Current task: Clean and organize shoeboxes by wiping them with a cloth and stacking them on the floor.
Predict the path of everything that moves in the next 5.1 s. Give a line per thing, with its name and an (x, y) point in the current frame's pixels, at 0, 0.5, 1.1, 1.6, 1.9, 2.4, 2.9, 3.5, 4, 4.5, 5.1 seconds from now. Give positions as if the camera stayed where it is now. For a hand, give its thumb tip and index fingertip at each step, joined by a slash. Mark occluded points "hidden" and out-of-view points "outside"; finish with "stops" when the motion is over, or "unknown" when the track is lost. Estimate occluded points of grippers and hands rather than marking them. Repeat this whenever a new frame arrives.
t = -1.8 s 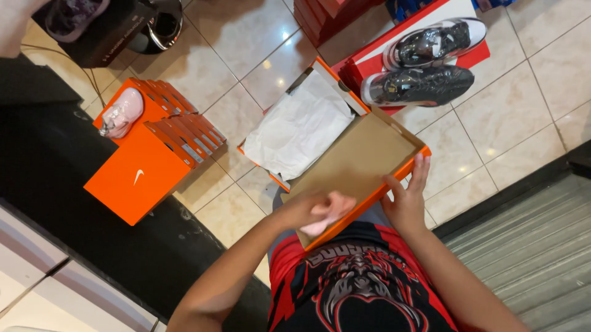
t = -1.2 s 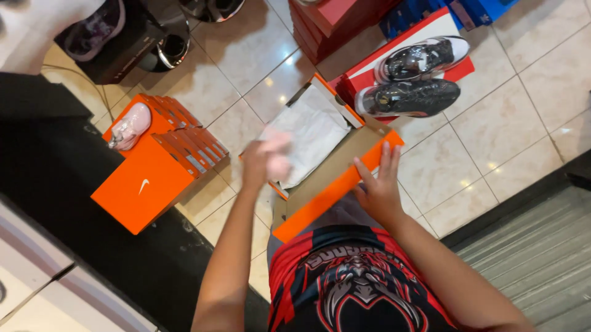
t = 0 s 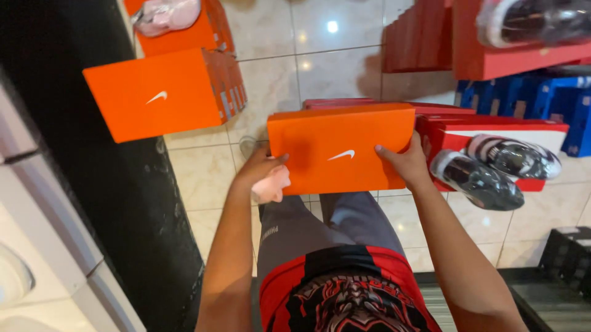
pink cloth: (271, 184) (136, 139) (129, 131) (126, 130) (124, 129) (231, 122) (266, 138) (262, 127) stops
orange Nike shoebox: (342, 150) (224, 107) (162, 112) (150, 108) (149, 109) (155, 103) stops
tall stack of orange Nike shoeboxes: (175, 92) (175, 92) (175, 92) (175, 92) (175, 92) (175, 92) (175, 92) (175, 92) (223, 112) stops
left hand: (287, 159)/(282, 147) (141, 102)/(142, 107) (126, 104)/(102, 88) (124, 100)/(99, 85) (121, 98)/(95, 82) (217, 114)/(223, 115) (225, 136)/(233, 133) (219, 145)/(223, 142) (216, 123)/(221, 123) (226, 130)/(222, 129) (223, 125)/(220, 127)
right hand: (380, 147)/(407, 128) (224, 80)/(248, 52) (162, 62)/(196, 59) (168, 73)/(197, 63) (173, 73)/(197, 62) (218, 128)/(228, 109) (268, 135)/(267, 127) (263, 128)/(271, 109) (263, 122)/(265, 113) (267, 122)/(268, 121) (269, 121)/(269, 120)

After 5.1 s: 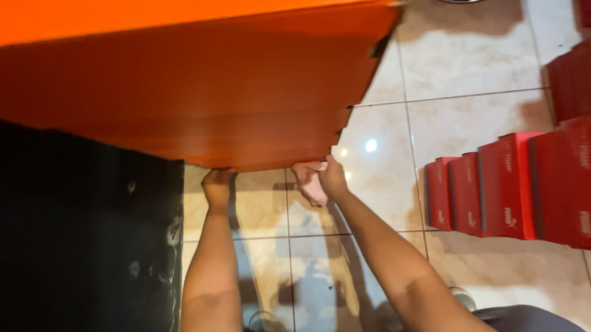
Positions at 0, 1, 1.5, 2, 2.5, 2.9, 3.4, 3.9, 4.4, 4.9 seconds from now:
pink cloth: (310, 182) (314, 182) (328, 175) outside hidden hidden hidden hidden hidden hidden
tall stack of orange Nike shoeboxes: (240, 124) (255, 118) hidden hidden hidden hidden hidden hidden hidden hidden
left hand: (236, 168)/(230, 171) (234, 167)/(229, 166) (230, 186)/(228, 188) outside unknown
right hand: (322, 164)/(322, 163) (326, 164)/(323, 151) (337, 164)/(339, 156) outside unknown

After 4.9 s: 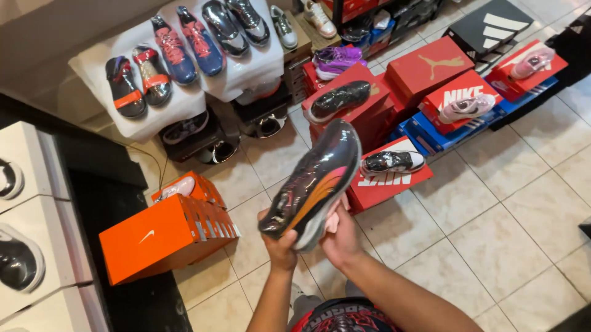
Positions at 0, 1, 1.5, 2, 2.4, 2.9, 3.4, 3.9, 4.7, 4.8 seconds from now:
pink cloth: (334, 216) (337, 149) (366, 170) (374, 145) (335, 186) (342, 182) (336, 206) (395, 138) (339, 171) (339, 165)
black plastic-wrapped sneaker with orange stripe: (312, 184) (309, 178) (329, 174) (318, 182) (310, 158) (306, 147) (328, 165) (324, 170) (296, 197) (283, 207)
left hand: (291, 235)/(274, 210) (304, 214)/(283, 205) (294, 212)/(292, 199) (271, 210)/(297, 194) (265, 199)/(293, 186) (281, 197)/(267, 179) (283, 201)/(283, 181) (313, 215)/(275, 190) (284, 231)/(250, 211) (265, 244)/(231, 224)
right hand: (337, 201)/(321, 193) (324, 165)/(317, 134) (349, 183)/(369, 165) (386, 148)/(369, 135) (358, 166)/(341, 153) (334, 196)/(321, 210) (343, 165)/(329, 170) (383, 157)/(393, 135) (338, 175)/(328, 172) (334, 162)/(332, 156)

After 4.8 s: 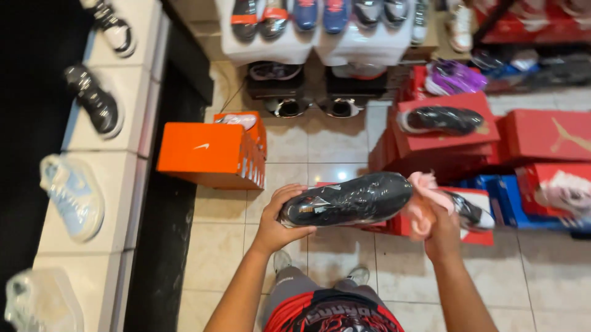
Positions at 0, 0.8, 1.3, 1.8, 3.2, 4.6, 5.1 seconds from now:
pink cloth: (427, 202) (238, 146) (238, 129) (265, 133) (361, 156) (365, 156) (350, 151)
black plastic-wrapped sneaker with orange stripe: (345, 200) (223, 145) (204, 141) (186, 135) (186, 106) stops
red Puma shoebox: (369, 226) (369, 226) (369, 226) (369, 226) (352, 197) (351, 191) (356, 191)
left hand: (320, 226)/(303, 190) (172, 117)/(166, 109) (158, 105)/(151, 101) (160, 109)/(148, 106) (330, 165)/(326, 168) (339, 164)/(325, 167) (334, 171)/(325, 167)
right hand: (424, 196)/(425, 189) (235, 130)/(245, 124) (236, 124)/(237, 109) (265, 128)/(269, 121) (348, 154)/(354, 148) (357, 154)/(360, 155) (342, 158)/(343, 147)

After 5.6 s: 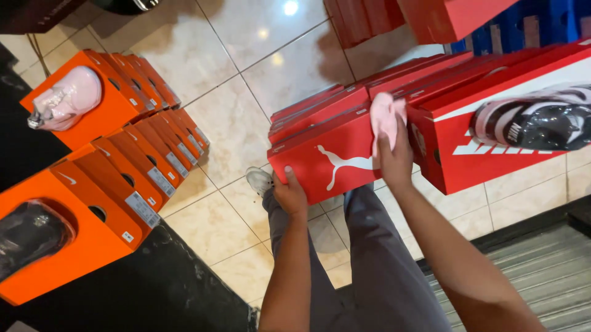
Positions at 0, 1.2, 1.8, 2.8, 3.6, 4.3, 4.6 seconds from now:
pink cloth: (385, 122) (274, 203) (283, 210) (351, 265) (351, 271) (438, 330) (385, 222)
red Puma shoebox: (331, 159) (325, 172) (326, 170) (345, 237) (333, 229) (333, 223) (326, 183)
left hand: (287, 164)/(277, 162) (273, 202)/(275, 195) (284, 212)/(285, 206) (354, 296)/(349, 282) (285, 259)/(289, 247) (277, 252)/(289, 240) (268, 217)/(275, 205)
right hand: (380, 132)/(395, 110) (325, 163)/(328, 121) (329, 166)/(331, 129) (353, 307)/(359, 253) (344, 268)/(347, 263) (425, 313)/(419, 312) (371, 213)/(387, 192)

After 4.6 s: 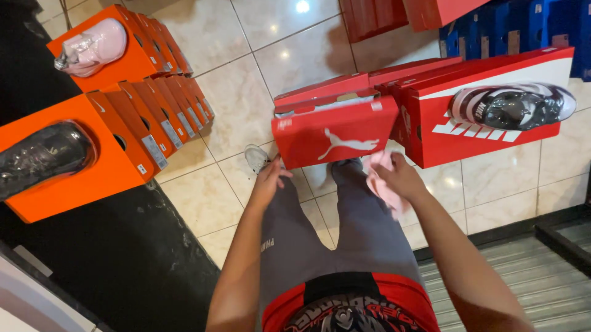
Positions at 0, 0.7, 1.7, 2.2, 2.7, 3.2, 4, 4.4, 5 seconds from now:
pink cloth: (384, 183) (369, 186) (248, 178) (238, 169) (271, 211) (320, 194) (355, 100) (362, 78) (333, 92)
red Puma shoebox: (334, 132) (317, 158) (221, 170) (215, 156) (204, 147) stops
left hand: (276, 162)/(281, 158) (269, 173)/(266, 167) (196, 183)/(197, 179) (189, 168)/(190, 164) (261, 209)/(260, 201) (306, 199)/(307, 184) (313, 110)/(288, 100) (317, 122)/(293, 114) (313, 121)/(292, 118)
right hand: (373, 170)/(387, 157) (350, 179)/(364, 166) (239, 173)/(243, 163) (228, 165)/(236, 155) (265, 202)/(275, 194) (321, 189)/(337, 175) (355, 99)/(386, 83) (363, 78)/(371, 63) (332, 78)/(342, 78)

